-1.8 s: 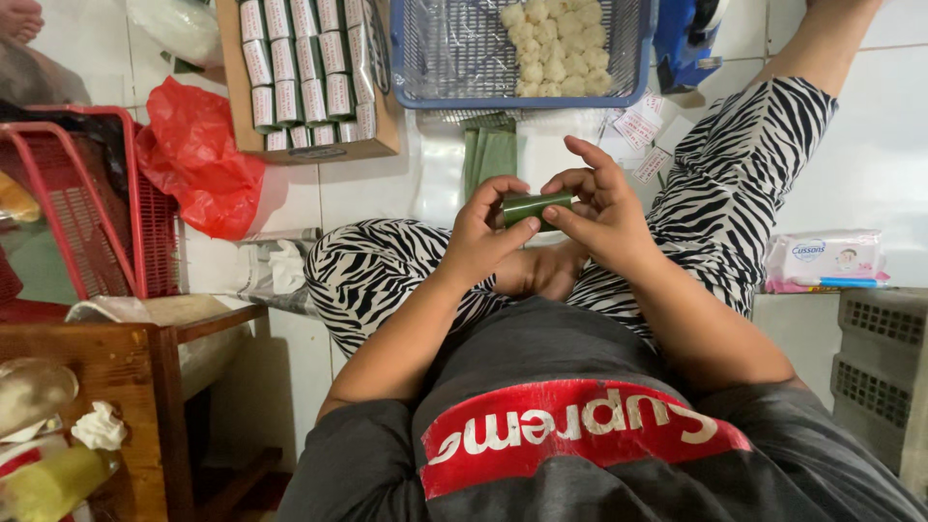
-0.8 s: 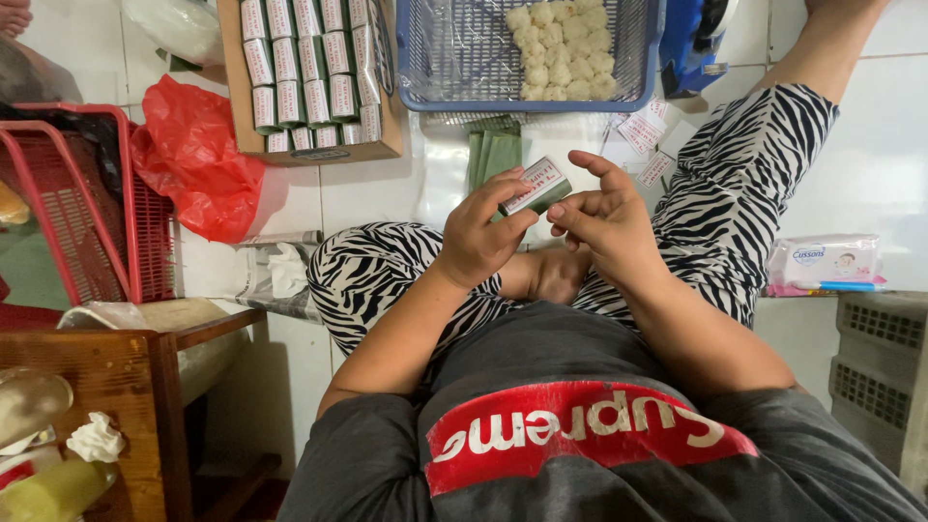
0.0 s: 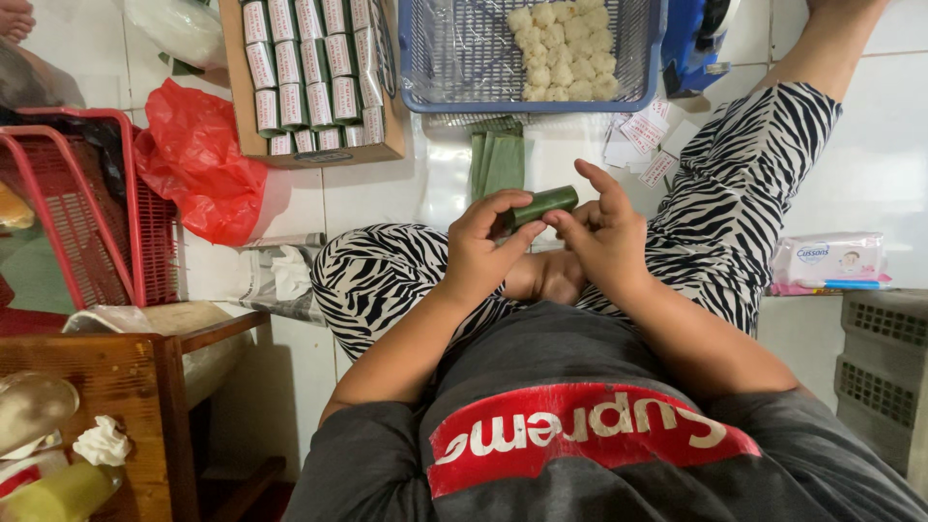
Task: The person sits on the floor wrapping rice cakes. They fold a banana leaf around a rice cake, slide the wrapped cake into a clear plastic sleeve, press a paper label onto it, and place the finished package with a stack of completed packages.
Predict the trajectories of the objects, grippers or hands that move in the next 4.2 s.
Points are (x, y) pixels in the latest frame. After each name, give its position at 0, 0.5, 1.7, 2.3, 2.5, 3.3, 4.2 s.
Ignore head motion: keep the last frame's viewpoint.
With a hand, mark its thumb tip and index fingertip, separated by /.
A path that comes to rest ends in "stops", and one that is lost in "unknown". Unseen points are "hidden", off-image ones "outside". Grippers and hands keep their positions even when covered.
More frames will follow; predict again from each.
labeled banana-leaf rice cake package: (541, 206) (549, 220) (460, 181) (335, 146) (337, 145) hidden hidden
left hand: (538, 228)/(528, 198) (542, 242)/(533, 198) (481, 211)/(458, 168) (357, 150)/(335, 145) (356, 146)/(330, 142) (362, 143)/(327, 108) (353, 130)/(334, 118)
right hand: (550, 217)/(582, 160) (584, 225)/(558, 176) (557, 236)/(562, 154) (574, 208)/(586, 140) (580, 207)/(594, 139) (571, 207)/(583, 145) (571, 205)/(580, 153)

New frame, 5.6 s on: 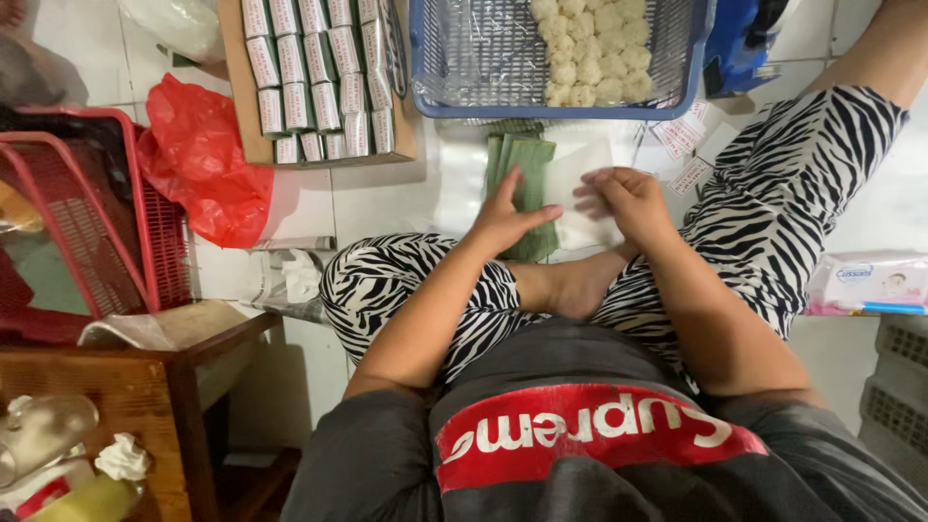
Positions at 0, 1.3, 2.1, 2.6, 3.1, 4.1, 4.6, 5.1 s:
translucent wrapping sheet: (583, 188) outside outside outside (545, 55) (543, 224) (575, 233) (585, 221)
white rice cake: hidden hidden hidden (590, 12) (542, 42) (557, 224) (566, 215) (581, 232)
left hand: (556, 211)/(524, 169) (545, 175)/(535, 137) (545, 178)/(535, 143) (547, 178)/(536, 143) (523, 144)/(493, 104) (528, 189)/(558, 160) (529, 196)/(560, 154) (550, 249)/(585, 175)
right hand: (600, 177)/(584, 177) (547, 34)/(557, 4) (589, 25)/(573, 21) (578, 23)/(601, 6) (554, 54)/(529, 36) (569, 256)/(559, 206) (620, 214)/(639, 172) (620, 253)/(626, 238)

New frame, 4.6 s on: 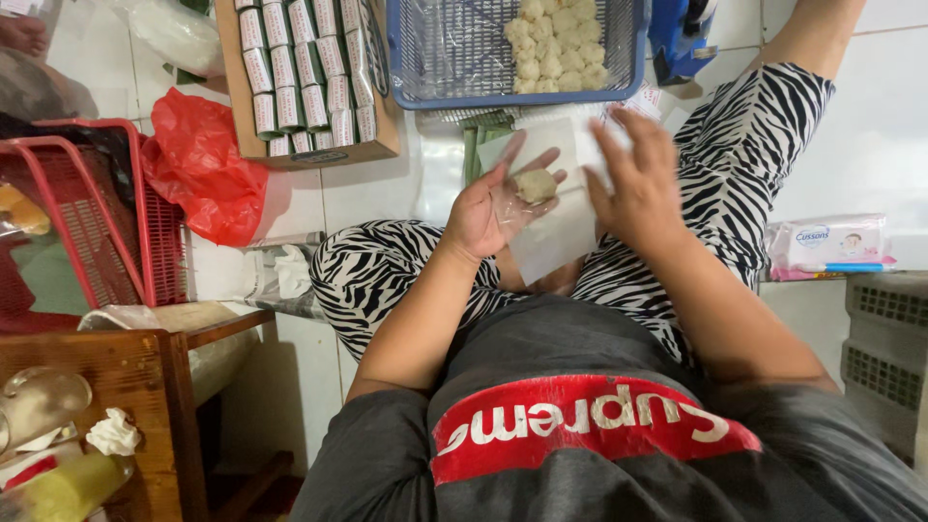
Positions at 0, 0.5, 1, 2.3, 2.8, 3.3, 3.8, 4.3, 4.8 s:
translucent wrapping sheet: (544, 203) (548, 183) (560, 191) (561, 193) (531, 201) (544, 197) (563, 191) (532, 165) (530, 170)
white rice cake: (534, 186) (545, 193) (554, 206) (562, 207) (562, 202) (562, 197) (563, 194) (537, 171) (531, 179)
green banana leaf piece: (489, 154) (489, 154) (489, 154) (489, 154) (489, 154) (489, 154) (502, 179) (536, 166) (529, 180)
left hand: (497, 166)/(525, 132) (520, 214)/(547, 146) (524, 199)/(552, 167) (561, 212)/(564, 188) (527, 187)/(549, 178) (526, 173)/(548, 193) (497, 165)/(469, 161) (505, 161)/(525, 159) (528, 178)/(533, 174)
right hand: (581, 179)/(591, 134) (579, 205)/(583, 189) (576, 168)/(580, 168) (568, 177)/(567, 160) (571, 214)/(548, 190) (561, 213)/(564, 186) (568, 194)/(570, 185) (544, 175)/(543, 160) (539, 192)/(561, 156)

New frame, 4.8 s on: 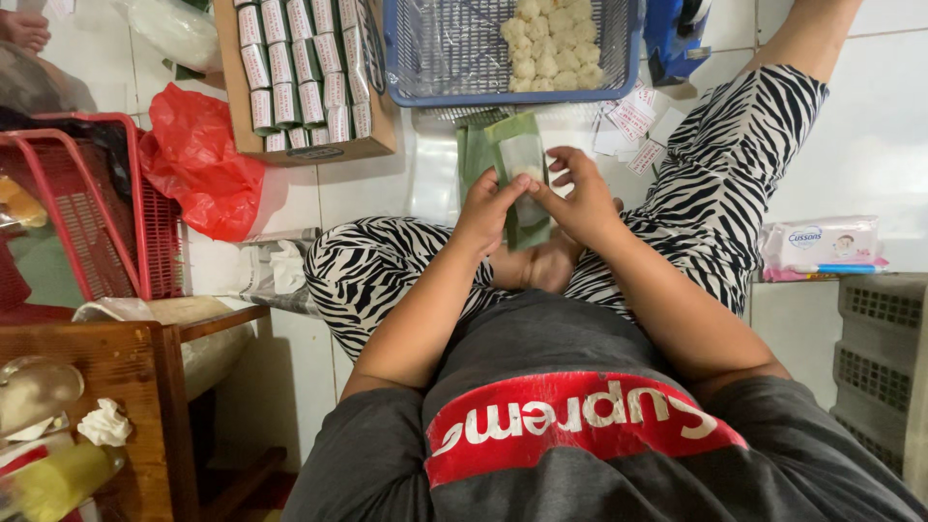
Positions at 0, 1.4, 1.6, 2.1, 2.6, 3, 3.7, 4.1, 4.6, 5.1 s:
green banana leaf piece: (521, 177) (543, 180) (548, 179) (553, 197) (524, 197) (525, 198) (544, 192) (549, 192) (539, 182) (533, 182)
clear plastic sleeve: (434, 174) (434, 174) (434, 174) (434, 174) (434, 174) (434, 174) (434, 174) (441, 179) (505, 171) (530, 191)
left hand: (522, 176)/(527, 172) (529, 188)/(544, 176) (538, 209)/(547, 186) (552, 217)/(552, 194) (527, 196)/(537, 178) (510, 195)/(523, 176) (494, 194)/(486, 170) (440, 157)/(421, 158) (504, 191)/(516, 152) (525, 190)/(510, 163)
right hand: (533, 190)/(555, 154) (542, 212)/(560, 190) (550, 204)/(569, 158) (556, 210)/(564, 188) (558, 214)/(533, 189) (552, 229)/(533, 193) (553, 200)/(552, 186) (552, 197)/(552, 187) (550, 187)/(544, 176) (541, 194)/(536, 174)

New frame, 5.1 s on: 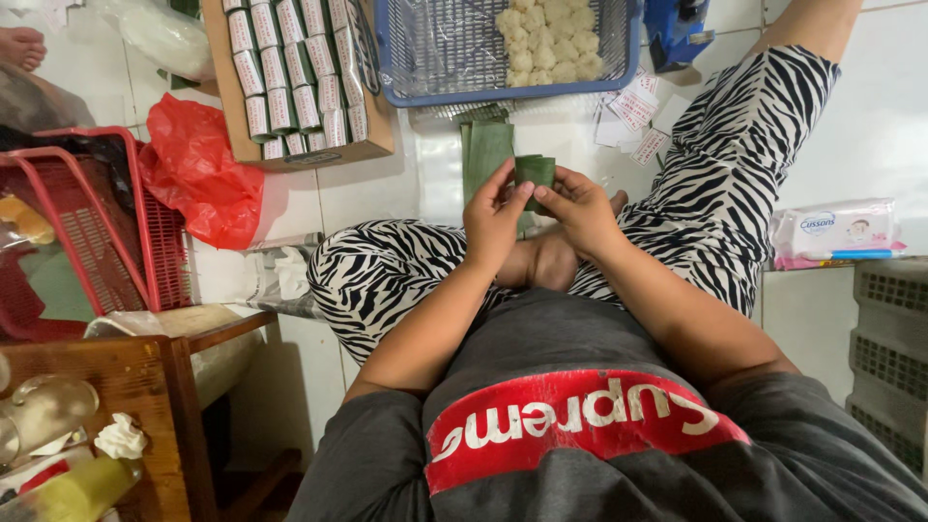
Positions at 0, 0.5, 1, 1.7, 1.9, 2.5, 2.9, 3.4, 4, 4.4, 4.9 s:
green banana leaf piece: (534, 178) (526, 188) (520, 195) (499, 193) (500, 192) (503, 184) (507, 186) (511, 185) stops
clear plastic sleeve: (531, 188) (529, 192) (526, 194) (517, 175) (518, 172) (500, 176) stops
white paper label with red print: hidden hidden hidden (641, 94) (638, 97) (532, 176) (530, 182) (544, 175) (525, 190) stops
left hand: (527, 187)/(510, 160) (524, 186)/(517, 173) (522, 207)/(522, 183) (495, 195)/(487, 173) (497, 195)/(488, 172) (502, 190)/(490, 160) (510, 196)/(493, 158) (504, 193)/(494, 156) (513, 198)/(497, 156) stops
right hand: (542, 190)/(537, 169) (542, 194)/(530, 178) (534, 205)/(527, 191) (617, 105)/(641, 93) (621, 111)/(647, 96) (547, 176)/(548, 178) (541, 182)/(546, 179) (552, 177)/(556, 176) (536, 192)/(542, 187) stops

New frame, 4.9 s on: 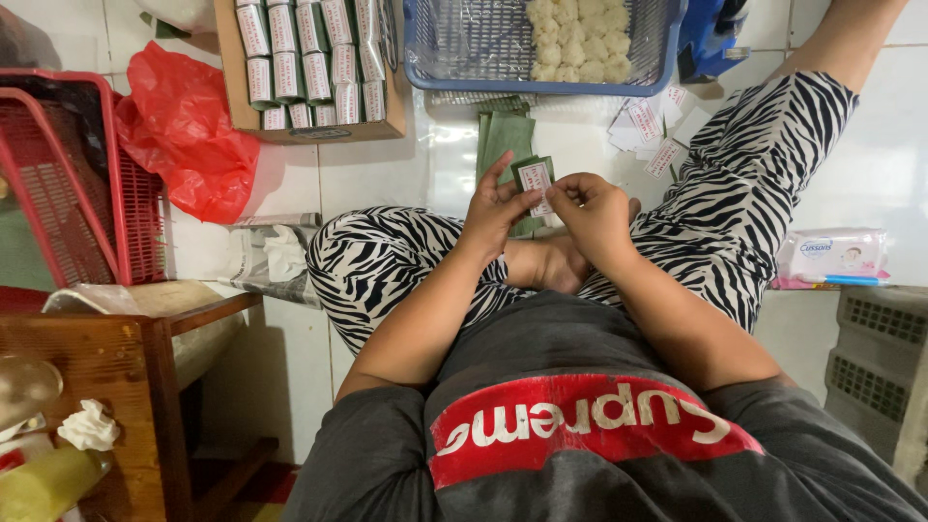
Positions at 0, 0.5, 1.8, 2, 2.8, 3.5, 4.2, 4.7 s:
green banana leaf piece: (532, 180) (530, 182) (546, 211) (542, 203) (548, 211) (549, 216) (542, 209) (528, 202)
clear plastic sleeve: (534, 181) (530, 183) (546, 211) (542, 204) (548, 211) (549, 213) (542, 209) (528, 202)
white paper label with red print: (536, 186) (532, 186) (553, 215) (536, 213) hidden hidden hidden hidden
left hand: (534, 195)/(512, 154) (532, 194)/(522, 160) (546, 206)/(538, 192) (544, 203)/(533, 182) (540, 198)/(545, 189) (535, 205)/(546, 202) (552, 218)/(549, 196) (530, 206)/(526, 190)
right hand: (552, 192)/(557, 189) (548, 194)/(553, 192) (597, 188)/(606, 138) (559, 206)/(549, 187) (566, 244)/(553, 217) (568, 236)/(565, 205) (565, 233)/(561, 185) (721, 51)/(754, 34)

